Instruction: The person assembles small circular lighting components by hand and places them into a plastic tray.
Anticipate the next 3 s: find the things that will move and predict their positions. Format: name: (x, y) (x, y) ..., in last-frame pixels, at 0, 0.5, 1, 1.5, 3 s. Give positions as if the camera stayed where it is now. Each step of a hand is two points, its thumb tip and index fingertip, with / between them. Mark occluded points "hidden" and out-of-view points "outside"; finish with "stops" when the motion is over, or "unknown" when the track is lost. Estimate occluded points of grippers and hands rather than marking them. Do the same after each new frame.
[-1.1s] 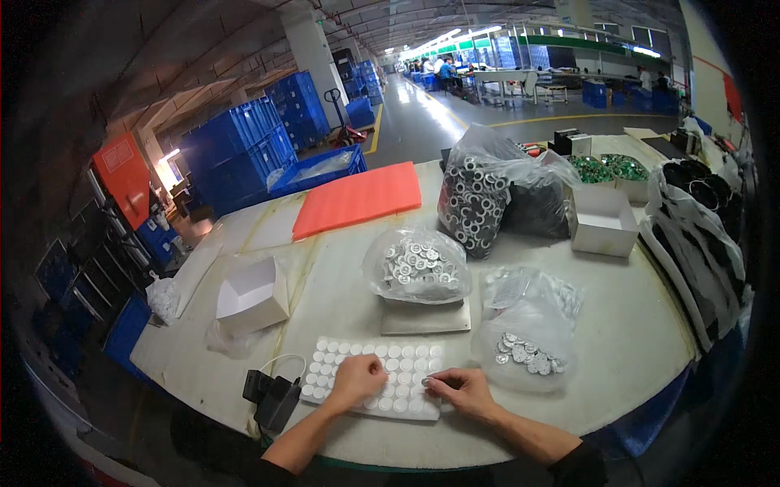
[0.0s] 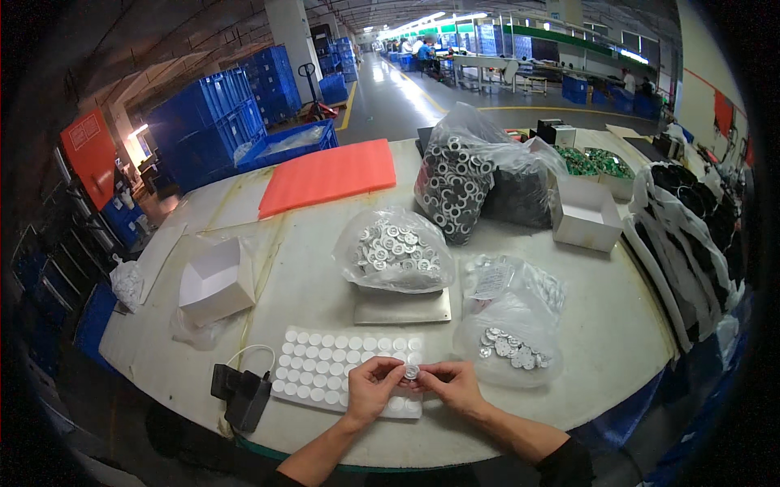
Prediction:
small round silver lighting component: (412, 371) (414, 377) (417, 379) (415, 379) (520, 359)
left hand: (404, 369)/(404, 365) (413, 382)/(411, 373) (411, 380)/(415, 370) (409, 378)/(410, 368) (385, 372)/(385, 373)
right hand: (420, 376)/(416, 369) (421, 379)/(419, 376) (422, 380)/(421, 376) (419, 381)/(421, 379) (513, 368)/(521, 366)

